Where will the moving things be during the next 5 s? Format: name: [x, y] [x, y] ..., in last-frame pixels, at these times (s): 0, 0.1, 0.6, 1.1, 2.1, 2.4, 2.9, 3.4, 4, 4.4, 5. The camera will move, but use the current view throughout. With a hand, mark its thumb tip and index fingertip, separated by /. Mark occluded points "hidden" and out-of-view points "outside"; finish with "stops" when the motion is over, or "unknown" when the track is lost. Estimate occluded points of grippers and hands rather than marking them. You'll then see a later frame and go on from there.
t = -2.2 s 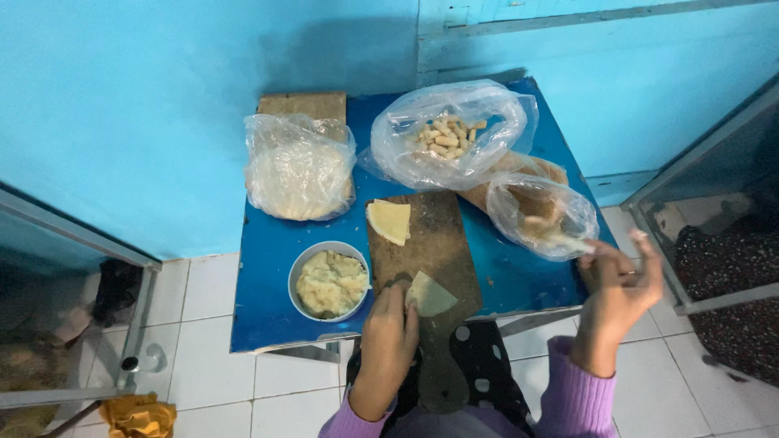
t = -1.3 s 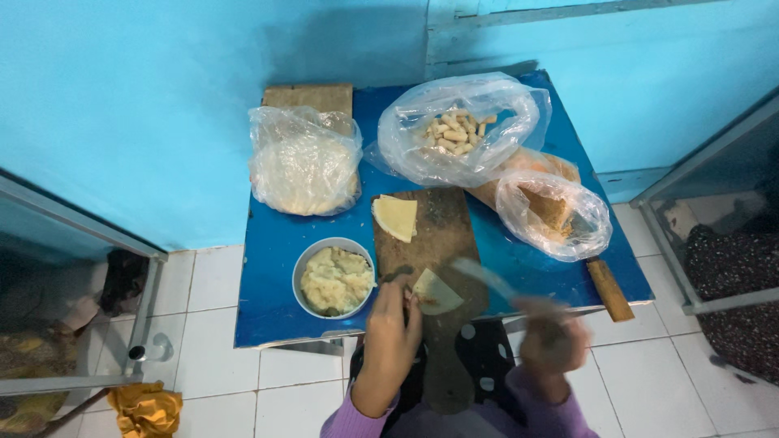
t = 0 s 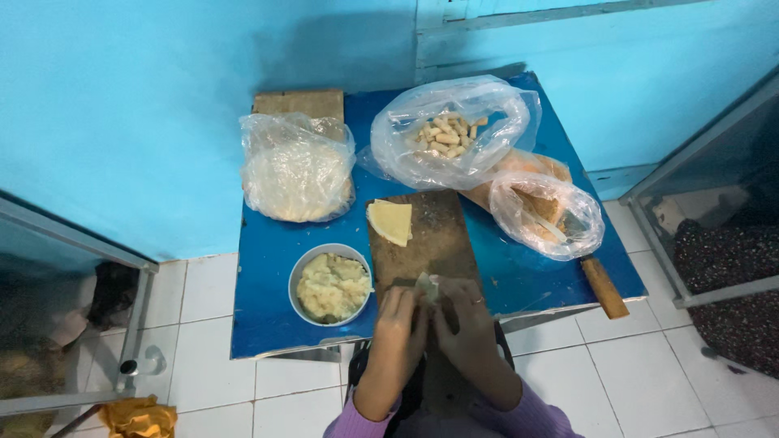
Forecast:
triangular pastry wrapper: [427, 288] [425, 288] [423, 289] [426, 284] [425, 274] [419, 278] [417, 272] [548, 210] hidden hidden hidden
stack of pastry wrappers: [391, 221] [391, 221] [391, 221] [391, 221] [391, 221] [391, 221] [391, 221] [391, 221] [382, 216] [389, 217] [422, 282]
left hand: [422, 311]/[421, 293] [422, 310]/[421, 292] [425, 324]/[422, 306] [416, 303]/[418, 292] [416, 301]/[422, 287] [412, 296]/[414, 289] [408, 288]/[408, 271] [434, 370]/[436, 352] [446, 385]/[450, 367] [446, 362]/[448, 344] [424, 312]/[420, 299]
right hand: [437, 306]/[441, 279] [435, 308]/[438, 282] [435, 308]/[431, 282] [436, 299]/[432, 272] [437, 292]/[428, 267] [429, 296]/[421, 268] [437, 292]/[419, 261] [540, 210]/[579, 194] [393, 242]/[373, 209] [410, 236]/[401, 202] [434, 319]/[447, 283]

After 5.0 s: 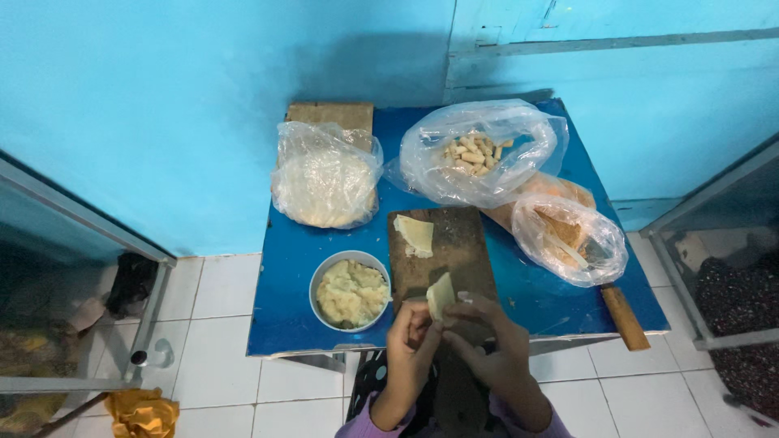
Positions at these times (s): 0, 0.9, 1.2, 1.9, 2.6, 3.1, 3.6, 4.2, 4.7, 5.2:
stack of pastry wrappers: [441, 296] [443, 322] [429, 323] [427, 325] [426, 337] [418, 333] [425, 315] [437, 321] [422, 334] [417, 337]
triangular pastry wrapper: hidden hidden [472, 271] [446, 255] [453, 252] stops
triangular pastry wrapper: hidden hidden hidden hidden [446, 313] [446, 264] [456, 271] stops
triangular pastry wrapper: hidden hidden hidden hidden hidden hidden hidden hidden [462, 311] [429, 303]
left hand: [441, 324]/[439, 312] [433, 332]/[427, 334] [418, 328]/[411, 334] [418, 328]/[417, 326] [420, 327]/[417, 332] [408, 327]/[408, 332] [429, 332]/[428, 331] [433, 340]/[430, 337] [400, 336]/[403, 334] [400, 336]/[399, 333]
right hand: [452, 332]/[468, 297] [460, 317]/[462, 274] [484, 265]/[487, 224] [458, 275]/[448, 250] [462, 312]/[465, 280] [464, 279]/[454, 259] [447, 342]/[454, 304] [449, 339]/[461, 300] [479, 303]/[483, 275] [446, 308]/[455, 281]

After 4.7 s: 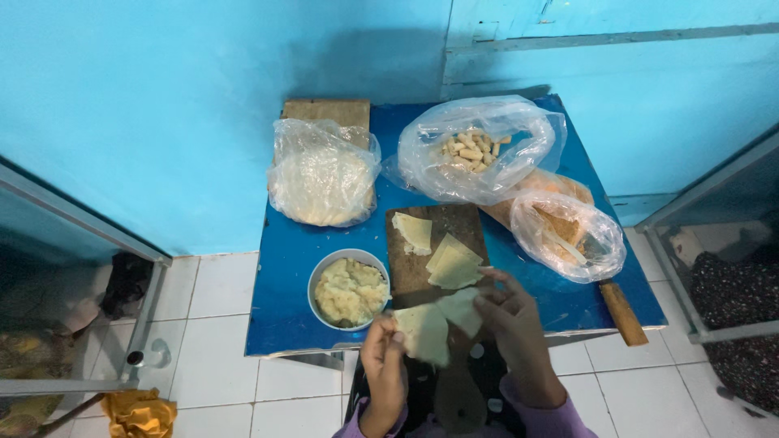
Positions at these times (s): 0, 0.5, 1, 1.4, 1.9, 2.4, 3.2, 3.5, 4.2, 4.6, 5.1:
stack of pastry wrappers: [421, 332] [417, 335] [415, 351] [399, 357] [405, 352] [408, 350] [409, 348] [410, 348] [451, 324] [460, 302] [462, 308]
triangular pastry wrapper: [461, 309] [429, 301] [427, 305] [427, 305] [446, 275] [463, 300] [453, 278] [444, 278] [459, 287] stops
left hand: [400, 335]/[402, 332] [399, 335]/[399, 331] [398, 352]/[395, 348] [379, 358]/[382, 353] [386, 352]/[387, 352] [390, 350]/[391, 350] [391, 347]/[390, 345] [391, 346]/[392, 344] [440, 343]/[436, 338] [444, 308]/[441, 298] [447, 321]/[442, 309]
right hand: [479, 300]/[482, 273] [446, 306]/[454, 279] [435, 299]/[438, 267] [442, 295]/[439, 259] [461, 293]/[458, 270] [470, 285]/[467, 259] [463, 296]/[457, 272] [454, 293]/[443, 274] [471, 325]/[475, 284] [472, 297]/[484, 258] [425, 254]/[414, 222]

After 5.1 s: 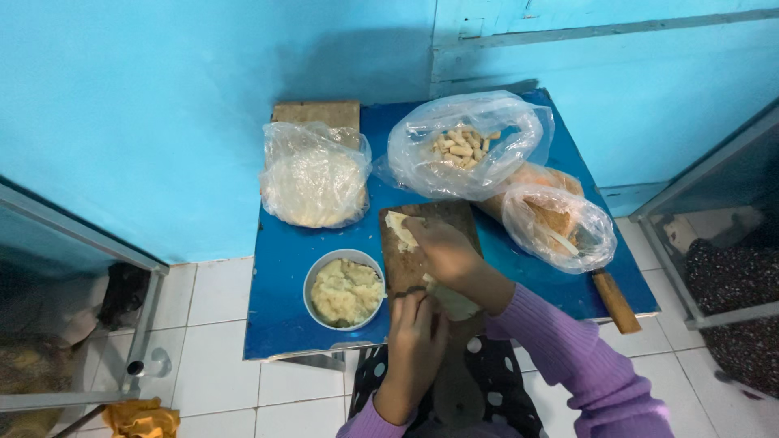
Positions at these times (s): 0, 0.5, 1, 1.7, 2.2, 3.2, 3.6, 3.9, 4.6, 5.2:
thin stack of torn pastry wrappers: [400, 230] [403, 230] [411, 239] [439, 312] [430, 334] [398, 327] [434, 337] [442, 341] [397, 268] [397, 268]
triangular pastry wrapper: hidden hidden hidden hidden [455, 324] [450, 305] stops
left hand: [442, 317]/[436, 305] [442, 316]/[434, 301] [427, 311]/[421, 291] [435, 340]/[423, 337] [438, 346]/[423, 319] [393, 331]/[388, 321] [427, 338]/[421, 330] [431, 335]/[425, 334] [429, 331]/[422, 318] [382, 319]/[309, 304]
right hand: [418, 252]/[406, 220] [421, 248]/[402, 221] [423, 249]/[419, 229] [457, 338]/[468, 289] [461, 334]/[472, 288] [471, 317]/[465, 305] [466, 346]/[471, 311] [462, 334]/[471, 293] [437, 260]/[439, 229] [390, 317]/[379, 291]

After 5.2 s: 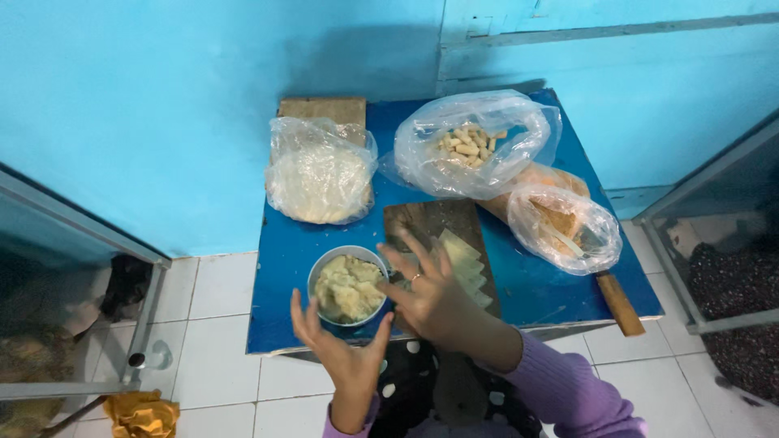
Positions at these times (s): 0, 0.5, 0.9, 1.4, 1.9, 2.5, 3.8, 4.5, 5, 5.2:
left hand: [386, 315]/[314, 299] [383, 306]/[301, 290] [384, 307]/[301, 292] [382, 308]/[303, 290] [384, 308]/[304, 291] [383, 310]/[307, 288] stops
right hand: [394, 314]/[384, 288] [395, 313]/[369, 310] [396, 319]/[372, 323] [396, 320]/[376, 312] [375, 325]/[370, 322] [395, 316]/[378, 311] [392, 310]/[377, 317] [384, 308]/[384, 297] [391, 312]/[381, 312] [391, 307]/[375, 293]

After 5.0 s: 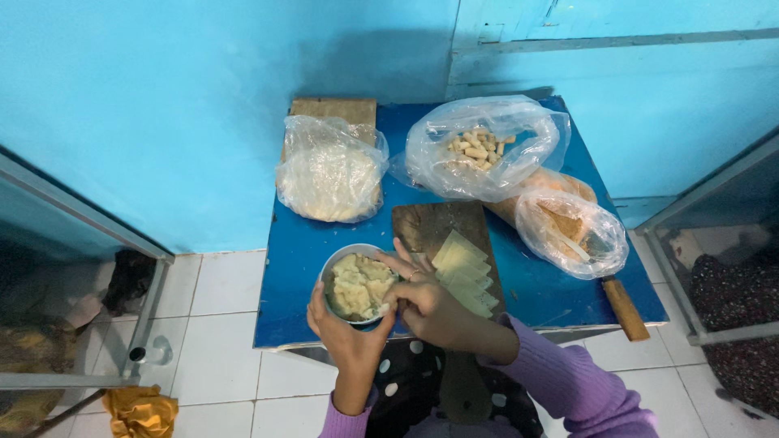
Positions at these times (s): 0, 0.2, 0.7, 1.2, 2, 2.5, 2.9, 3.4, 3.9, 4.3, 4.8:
left hand: [391, 305]/[321, 282] [392, 305]/[321, 283] [393, 306]/[321, 284] [391, 306]/[322, 284] [455, 334]/[448, 308] [460, 332]/[455, 311] [460, 333]/[454, 309] [457, 329]/[456, 303] [452, 302]/[451, 279] [448, 310]/[453, 289] [447, 312]/[451, 294]
right hand: [401, 308]/[391, 308] [401, 304]/[386, 290] [411, 298]/[398, 294] [402, 315]/[383, 314] [485, 306]/[490, 275] [485, 312]/[489, 280] [486, 308]/[478, 282] [485, 316]/[489, 282] [484, 302]/[495, 272] [485, 294]/[491, 268] [490, 291]/[487, 268]

